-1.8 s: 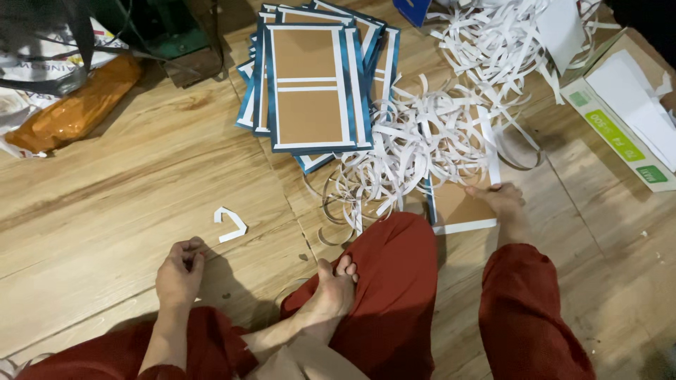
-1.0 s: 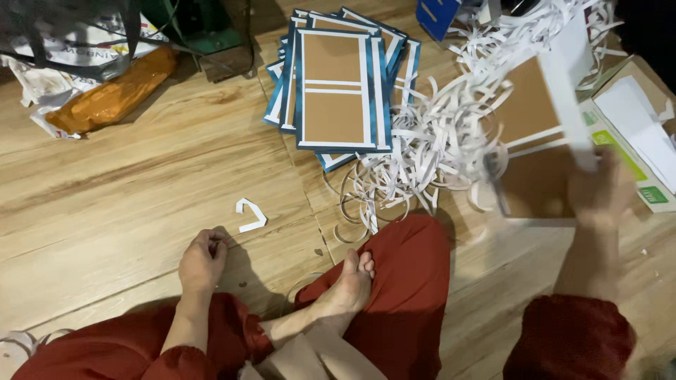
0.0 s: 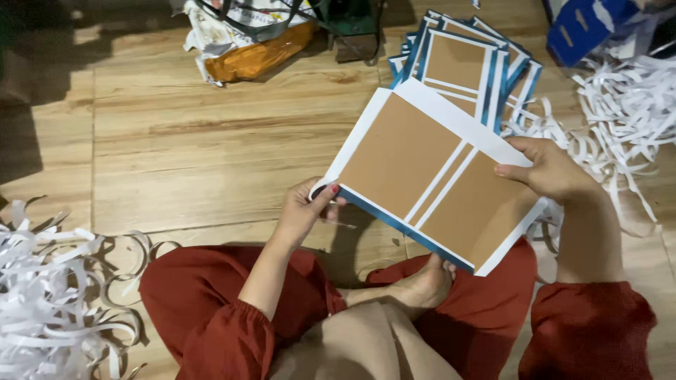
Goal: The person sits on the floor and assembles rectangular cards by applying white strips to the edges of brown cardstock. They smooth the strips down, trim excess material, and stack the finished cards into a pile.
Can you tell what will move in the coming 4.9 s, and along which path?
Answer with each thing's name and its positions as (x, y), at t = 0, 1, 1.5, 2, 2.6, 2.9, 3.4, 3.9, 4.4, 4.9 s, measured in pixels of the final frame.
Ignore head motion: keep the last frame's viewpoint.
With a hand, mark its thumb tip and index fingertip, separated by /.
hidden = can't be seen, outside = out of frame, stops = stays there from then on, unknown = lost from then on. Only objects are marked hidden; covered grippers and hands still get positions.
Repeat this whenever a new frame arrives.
brown card with white flaps and blue edges: (438, 182) (432, 136) (269, 147) (349, 167) (320, 170) (322, 172) (320, 168) stops
left hand: (336, 188)/(341, 189) (355, 162)/(370, 166) (240, 179)/(233, 169) (324, 185)/(323, 168) (348, 239)/(337, 189) (327, 219)/(328, 188) (328, 209)/(326, 188) (325, 208)/(327, 187) (360, 235)/(333, 197) (311, 203)/(277, 187)
right hand: (499, 170)/(489, 154) (468, 177)/(481, 166) (369, 210)/(368, 210) (411, 179)/(409, 189) (348, 210)/(355, 211) (359, 218)/(353, 217) (352, 210)/(355, 193) (346, 200)/(364, 167) (349, 200)/(370, 166) (344, 220)/(367, 181)

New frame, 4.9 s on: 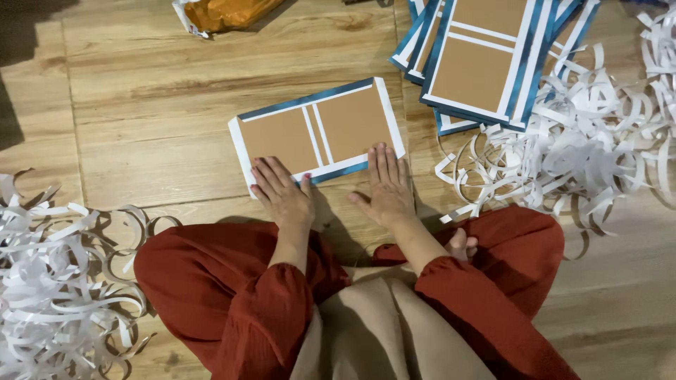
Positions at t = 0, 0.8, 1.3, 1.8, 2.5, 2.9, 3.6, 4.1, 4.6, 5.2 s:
brown card with white flaps and blue edges: (317, 135) (293, 143) (300, 132) (299, 133) (309, 124) (318, 123) (337, 125) (339, 129) (334, 124) (327, 117)
left hand: (310, 177)/(272, 160) (338, 177)/(320, 149) (353, 183)/(327, 142) (356, 181)/(323, 137) (349, 188)/(332, 137) (345, 193)/(341, 140) (338, 189)/(310, 158) (325, 197)/(319, 189) (336, 200)/(318, 182) (330, 194)/(312, 175)
right hand: (346, 196)/(371, 151) (342, 234)/(342, 187) (359, 230)/(357, 184) (368, 186)/(368, 183) (363, 193)/(367, 182) (380, 147)/(402, 137) (394, 158)/(405, 154) (397, 177)/(392, 170) (385, 192)/(381, 164) (373, 178)/(377, 167)

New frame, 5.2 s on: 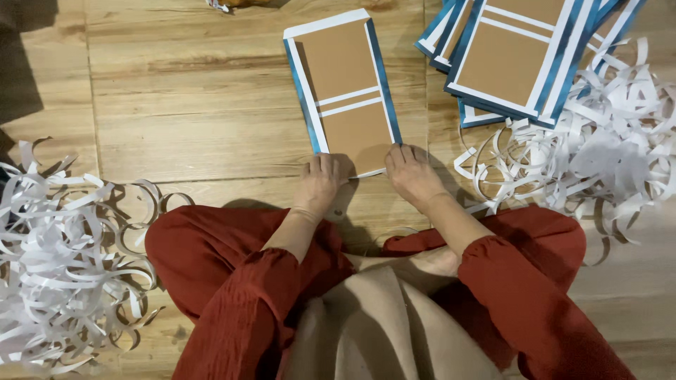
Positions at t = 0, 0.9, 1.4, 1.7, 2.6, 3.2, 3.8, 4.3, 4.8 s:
brown card with white flaps and blue edges: (346, 100) (349, 97) (348, 97) (347, 92) (352, 121) (350, 120) (351, 119) (351, 120) (356, 129)
left hand: (343, 181)/(327, 160) (332, 171)/(322, 159) (320, 172)/(320, 160) (326, 171)/(325, 143) (305, 159)/(287, 151) (310, 173)/(301, 169) (322, 184)/(315, 183) (319, 181)/(317, 180) (316, 175)/(317, 179)
right hand: (389, 166)/(394, 156) (387, 163)/(394, 146) (400, 154)/(397, 143) (346, 209)/(344, 165) (388, 172)/(399, 134) (322, 207)/(333, 161) (343, 197)/(366, 151) (333, 226)/(327, 180) (327, 223)/(313, 197)

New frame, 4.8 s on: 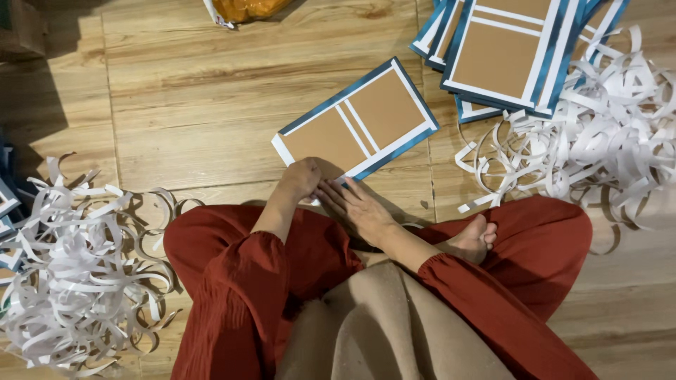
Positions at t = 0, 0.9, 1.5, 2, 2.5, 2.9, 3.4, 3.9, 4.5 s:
brown card with white flaps and blue edges: (357, 127) (343, 119) (337, 123) (342, 116) (347, 115) (347, 112) (347, 112) (348, 113) (343, 119)
left hand: (321, 173)/(322, 178) (342, 186)/(335, 178) (301, 177)/(315, 149) (339, 215)/(329, 153) (333, 172)/(335, 151) (338, 174)/(340, 163) (337, 175)/(339, 161) (343, 180)/(341, 160) (351, 171)/(354, 148)
right hand: (333, 218)/(318, 194) (362, 155)/(372, 125) (359, 190)/(362, 166) (383, 161)/(395, 154) (380, 160)/(393, 151) (375, 181)/(382, 161) (383, 184)/(383, 167) (382, 177)/(382, 160) (362, 189)/(370, 180)

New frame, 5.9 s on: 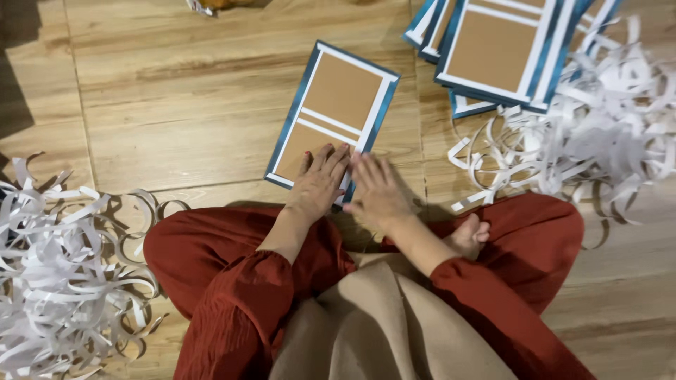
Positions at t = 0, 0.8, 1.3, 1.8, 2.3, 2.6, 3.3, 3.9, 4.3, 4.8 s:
small bunch of blue-edged cards: (508, 16) (508, 16) outside (393, 78) (360, 133) (350, 102) (302, 135) (322, 138) (325, 138) (337, 122)
heap of white paper strips: (570, 132) (570, 132) (570, 132) (570, 132) (570, 132) (570, 132) (570, 132) (633, 139) (622, 139) (622, 139)
left hand: (340, 192)/(348, 156) (330, 178)/(325, 138) (317, 171)/(283, 134) (316, 161)/(298, 142) (328, 165)/(323, 164) (298, 146)/(243, 119) (251, 129)/(238, 127) (265, 132)/(257, 136) (271, 132)/(265, 134) (331, 81)/(304, 60)
right hand: (341, 208)/(351, 164) (413, 114)/(435, 91) (489, 55)/(582, 35) (414, 134)/(441, 118) (386, 155)/(410, 144) (392, 131)/(389, 111) (442, 125)/(445, 106) (561, 123)/(564, 123) (501, 13)/(577, 26) (513, 16)/(584, 18)

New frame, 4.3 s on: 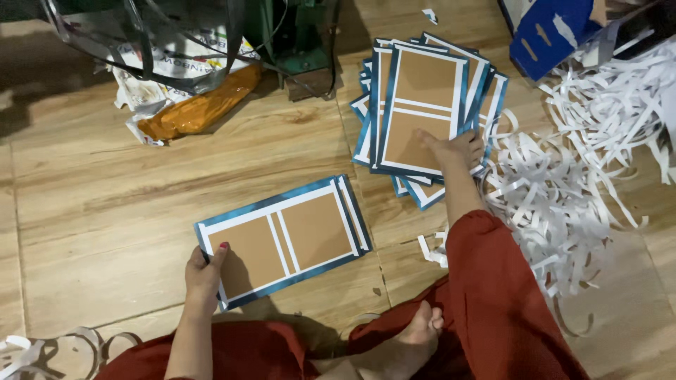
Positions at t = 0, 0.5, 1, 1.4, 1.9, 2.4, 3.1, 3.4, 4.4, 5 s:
small bunch of blue-edged cards: (281, 242) (290, 229) (290, 229) (290, 229) hidden hidden hidden hidden hidden hidden
thick bunch of blue-edged cards: (421, 109) (422, 107) (425, 103) (414, 153) (293, 238) (315, 228) (310, 221) (315, 235) (308, 240) (308, 240)
left hand: (227, 244)/(221, 245) (280, 193)/(253, 177) (394, 154)/(367, 140) (390, 231)/(381, 214) (165, 271)/(172, 265) (214, 254)/(216, 264) (246, 256)/(215, 239) (263, 277)/(223, 244) (262, 273)/(221, 244) (266, 272)/(185, 217)
right hand: (414, 129)/(474, 131) (425, 127)/(479, 122) (432, 123)/(467, 121) (438, 163)/(450, 152) (308, 215)/(300, 187) (369, 212)/(380, 218) (365, 227)/(383, 198) (372, 235)/(388, 205) (319, 272)/(314, 220) (322, 234)/(317, 228)

